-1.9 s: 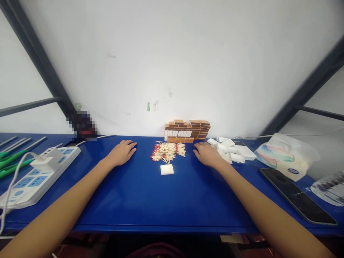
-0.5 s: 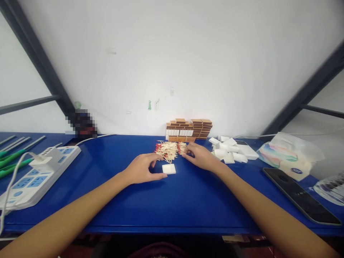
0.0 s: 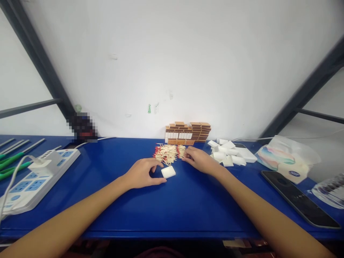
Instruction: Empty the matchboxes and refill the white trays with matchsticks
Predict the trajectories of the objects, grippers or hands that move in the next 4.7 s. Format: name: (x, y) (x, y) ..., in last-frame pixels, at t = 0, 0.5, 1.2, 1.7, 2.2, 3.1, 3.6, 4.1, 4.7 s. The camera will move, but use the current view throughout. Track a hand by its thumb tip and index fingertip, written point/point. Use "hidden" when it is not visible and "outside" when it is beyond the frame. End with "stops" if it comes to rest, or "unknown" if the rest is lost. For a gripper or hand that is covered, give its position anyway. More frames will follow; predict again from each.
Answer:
red-tipped matchstick: hidden (185, 158) (168, 170) hidden hidden hidden hidden hidden hidden
red-tipped matchstick: hidden hidden hidden (185, 159) (183, 159) (183, 161) (182, 161) (170, 166) (168, 171)
left hand: (166, 182)/(164, 169) (165, 176)/(163, 169) (164, 176)/(163, 169) (161, 175)/(162, 167) (161, 175)/(160, 168) (162, 177)/(162, 169) stops
right hand: (184, 158)/(187, 160) (188, 156)/(191, 159) (171, 171)/(173, 171) (189, 157)/(190, 159) (185, 160)/(189, 161) (184, 160)/(187, 162) (186, 160)/(188, 163) (174, 166)/(176, 169) (172, 169)/(174, 172)

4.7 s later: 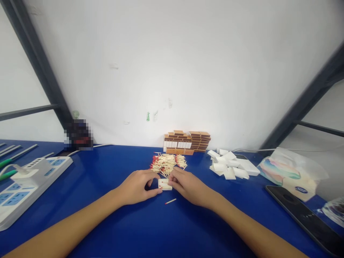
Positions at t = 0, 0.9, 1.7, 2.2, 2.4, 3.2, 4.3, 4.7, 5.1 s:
red-tipped matchstick: hidden hidden (184, 168) (185, 171) (186, 168) (186, 168) (165, 183) (165, 185) (165, 186)
right hand: (170, 182)/(172, 185) (169, 200)/(174, 200) (189, 168)/(187, 168) (187, 168)/(188, 170) (189, 166)/(190, 169) (189, 166)/(191, 169) (171, 183)/(171, 184) stops

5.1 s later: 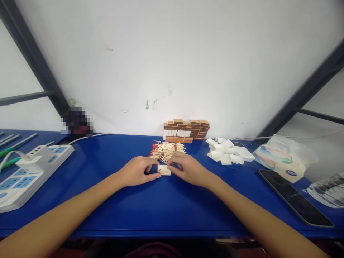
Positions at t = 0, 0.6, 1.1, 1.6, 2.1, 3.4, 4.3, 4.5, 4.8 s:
red-tipped matchstick: hidden hidden hidden hidden hidden (173, 160) (165, 171) stops
right hand: (170, 166)/(169, 168) (180, 157)/(185, 158) (174, 161)/(176, 162) (184, 153)/(185, 155) (180, 156)/(182, 159) (175, 158)/(177, 160) (168, 170)/(170, 172) stops

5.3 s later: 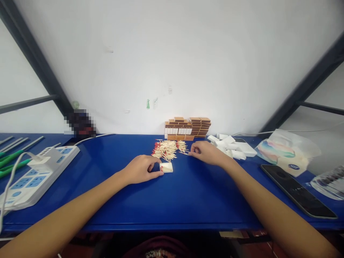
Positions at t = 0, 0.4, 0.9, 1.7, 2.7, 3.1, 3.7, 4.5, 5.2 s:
red-tipped matchstick: (185, 153) (185, 154) (167, 168) (168, 167) hidden hidden hidden hidden hidden
right hand: (190, 153)/(193, 154) (190, 154)/(191, 157) (173, 168)/(173, 171) (172, 167)/(175, 169) (175, 158)/(176, 162) (187, 152)/(189, 154) (181, 153)/(184, 155) (181, 152)/(181, 154) (188, 151)/(190, 153)

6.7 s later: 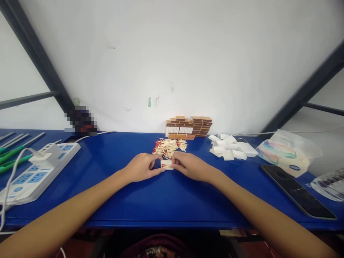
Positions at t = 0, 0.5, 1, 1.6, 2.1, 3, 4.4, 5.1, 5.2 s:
right hand: (173, 165)/(175, 166) (173, 170)/(173, 170) (173, 168)/(174, 170) (174, 161)/(173, 164) (180, 154)/(182, 155) (176, 156)/(178, 157) (176, 155)/(180, 157) (177, 155)/(179, 156) (179, 154)/(181, 155)

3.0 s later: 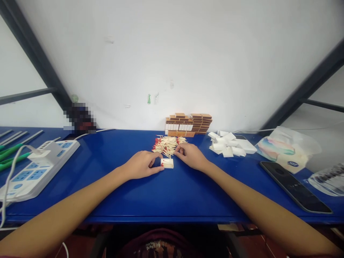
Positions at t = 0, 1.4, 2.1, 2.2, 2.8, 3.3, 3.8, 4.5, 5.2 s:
red-tipped matchstick: hidden hidden hidden hidden (182, 143) (167, 159) (166, 161) hidden hidden
right hand: (176, 153)/(178, 154) (176, 152)/(179, 154) (177, 153)/(178, 153) (179, 151)/(181, 152) (183, 143)/(185, 146) (171, 159)/(173, 162) (172, 160)/(172, 161) (179, 153)/(181, 155) (173, 157)/(173, 160)

